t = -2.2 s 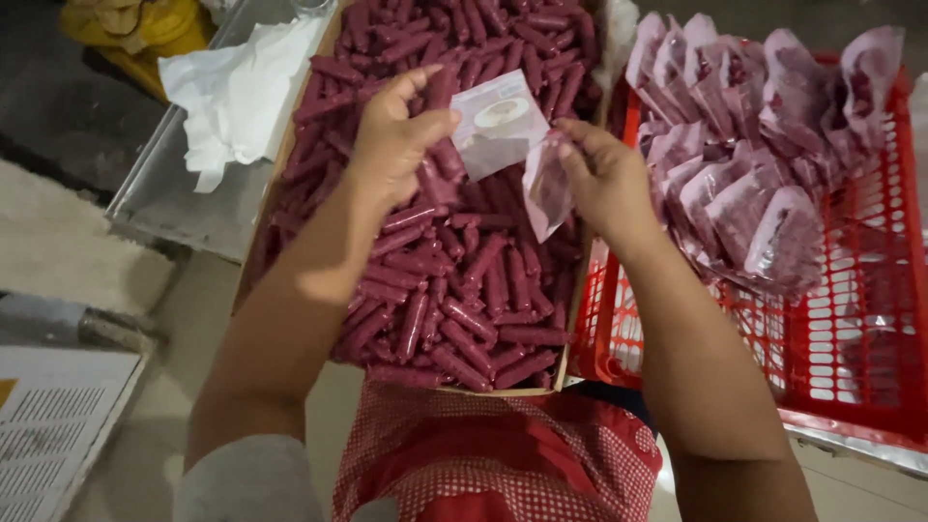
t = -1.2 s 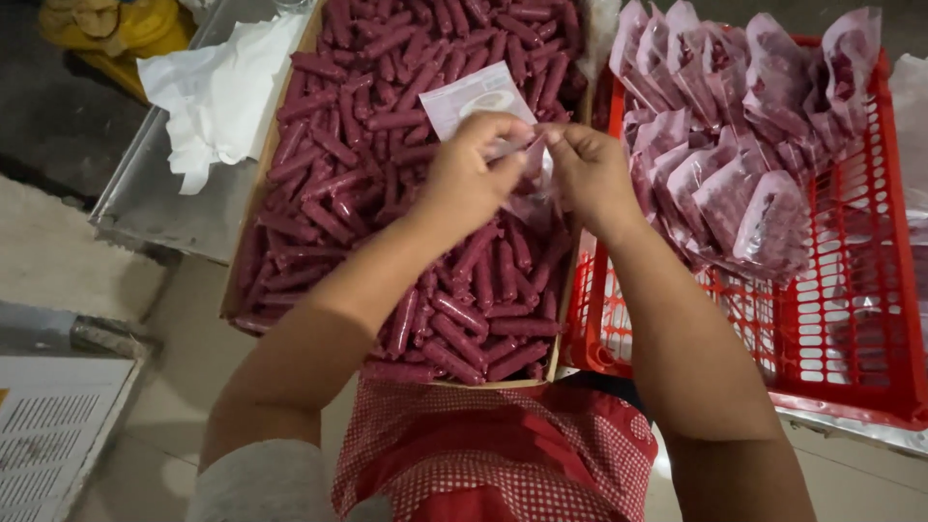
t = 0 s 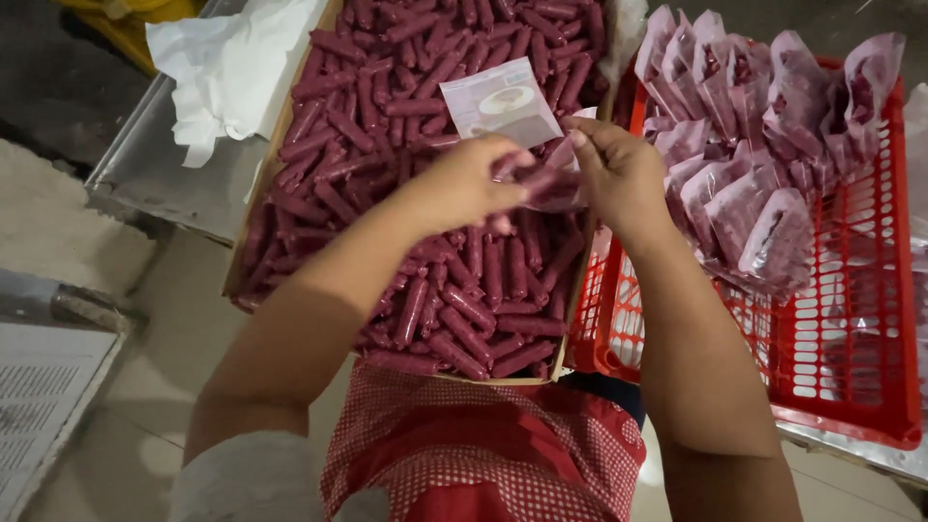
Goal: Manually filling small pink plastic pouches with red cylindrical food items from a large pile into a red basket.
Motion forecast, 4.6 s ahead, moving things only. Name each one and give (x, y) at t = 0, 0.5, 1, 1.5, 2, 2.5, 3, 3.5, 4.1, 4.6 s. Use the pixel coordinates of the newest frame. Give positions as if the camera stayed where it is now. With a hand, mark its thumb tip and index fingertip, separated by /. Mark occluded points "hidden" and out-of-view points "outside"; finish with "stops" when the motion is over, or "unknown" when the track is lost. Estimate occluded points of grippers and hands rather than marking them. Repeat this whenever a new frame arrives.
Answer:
pink plastic pouch: (558, 174) (571, 169) (570, 148) (568, 130) (587, 122) (590, 118) (618, 105) (614, 114) (685, 74) (828, 223)
handful of red sausages: (519, 181) (553, 157) (559, 145) (577, 120) (589, 108) (589, 109) (630, 91) (606, 101) (678, 53) hidden
left hand: (524, 191)/(528, 154) (551, 172)/(547, 152) (561, 162)/(556, 162) (537, 126)/(559, 81) (550, 110)/(567, 72) (560, 76)/(562, 83) (540, 110)/(538, 106) (611, 91)/(566, 66) (660, 28)/(665, 30) (826, 146)/(819, 124)
right hand: (580, 135)/(568, 122) (583, 127)/(571, 119) (564, 137)/(544, 131) (605, 148)/(588, 98) (582, 124)/(576, 120) (598, 120)/(566, 126) (633, 103)/(608, 101) (636, 106)/(613, 110) (626, 135)/(590, 128) (569, 131)/(558, 125)

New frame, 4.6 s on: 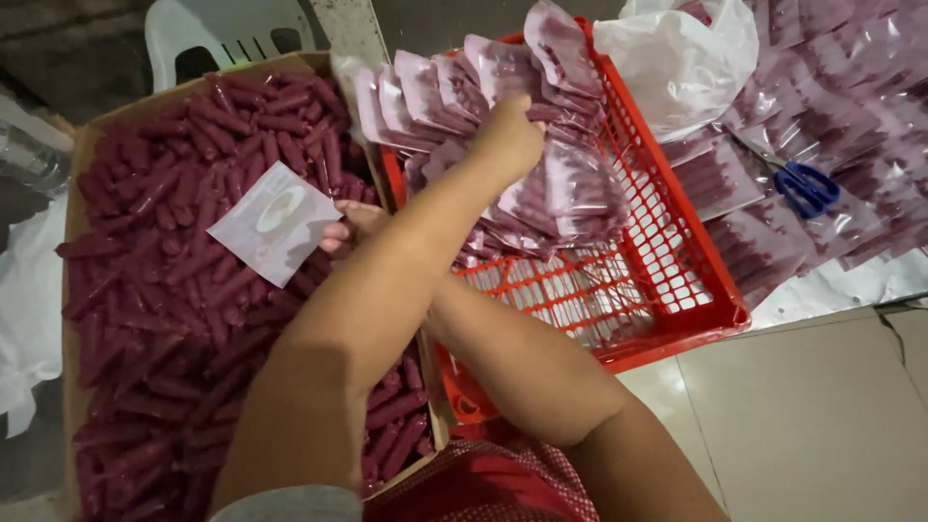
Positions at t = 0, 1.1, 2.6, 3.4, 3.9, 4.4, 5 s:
pink plastic pouch: (276, 223) (291, 218) (349, 218) (344, 214) (349, 220) (331, 235) (326, 243)
handful of red sausages: hidden hidden hidden hidden hidden (232, 272) (310, 279)
left hand: (538, 121)/(530, 100) (270, 245)/(274, 247) (292, 264)/(293, 238) (302, 309)/(349, 274) (313, 305)/(331, 275) (250, 309)/(252, 267) (299, 301)/(306, 270)
right hand: (348, 206)/(338, 205) (337, 225)/(333, 202) (356, 180)/(347, 180) (362, 179)/(355, 156) (344, 186)/(329, 181) (325, 201)/(305, 183) (314, 212)/(305, 195)

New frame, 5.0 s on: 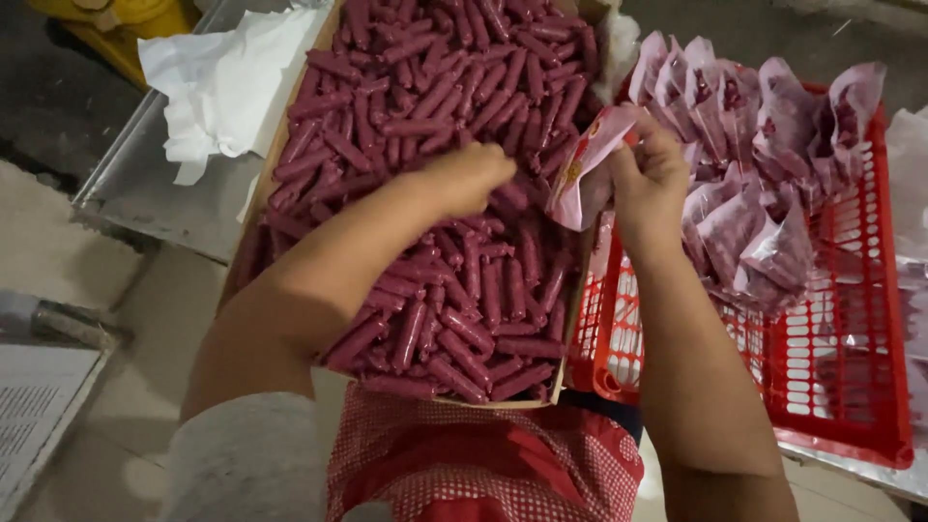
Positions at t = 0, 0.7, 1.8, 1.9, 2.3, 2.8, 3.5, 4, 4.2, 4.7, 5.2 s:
pink plastic pouch: (590, 167) (588, 166) (567, 177) (561, 178) (553, 193) (553, 193) (542, 196) (553, 200) (556, 198) (563, 190) (561, 183)
handful of red sausages: (508, 190) (505, 180) (505, 188) (508, 191) (512, 174) (525, 143) (540, 146) (555, 157) (552, 156) (570, 138) (544, 172)
left hand: (487, 203)/(508, 181) (475, 209)/(496, 179) (526, 208)/(516, 191) (533, 213)/(521, 198) (538, 230)/(524, 171) (542, 185)/(531, 144) (540, 165)/(540, 128) (545, 171)/(554, 135) (541, 172)/(550, 140) (566, 156)/(564, 126) (537, 191)/(535, 168)
right hand: (602, 135)/(605, 116) (620, 142)/(646, 99) (571, 162)/(564, 134) (563, 166)/(557, 135) (549, 164)/(543, 147) (577, 147)/(563, 144) (560, 161)/(555, 158) (586, 151)/(574, 138) (587, 150)/(574, 135) (590, 150)/(573, 146) (571, 151)/(556, 140)

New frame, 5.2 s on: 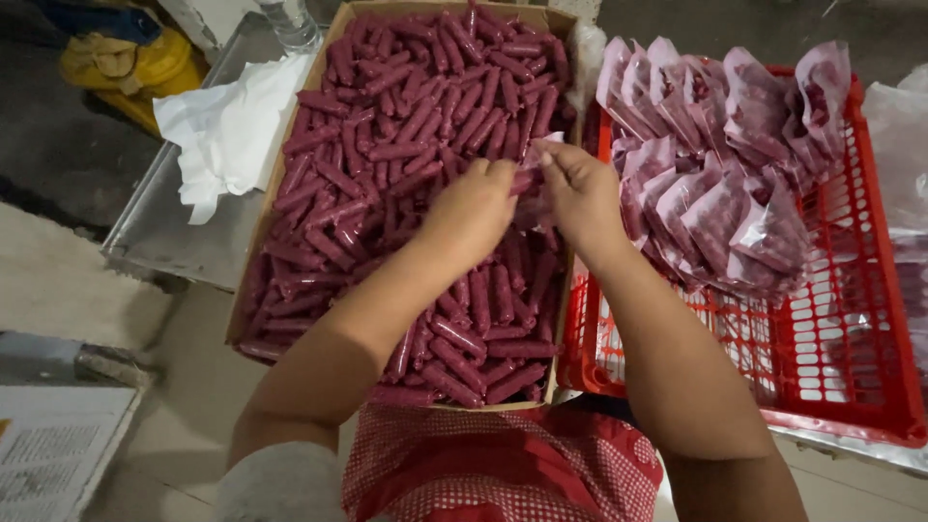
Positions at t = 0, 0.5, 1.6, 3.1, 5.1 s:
pink plastic pouch: (536, 188) (528, 184) (504, 176) (543, 165) (718, 133)
handful of red sausages: (522, 180) (520, 176) (508, 199) (538, 176) hidden
left hand: (518, 199)/(513, 177) (520, 197)/(521, 194) (484, 250)/(482, 210) (529, 188)/(528, 154) (708, 138)/(728, 116)
right hand: (542, 158)/(528, 149) (525, 169)/(514, 155) (538, 166)/(522, 162) (537, 171)/(535, 149) (765, 100)/(786, 87)

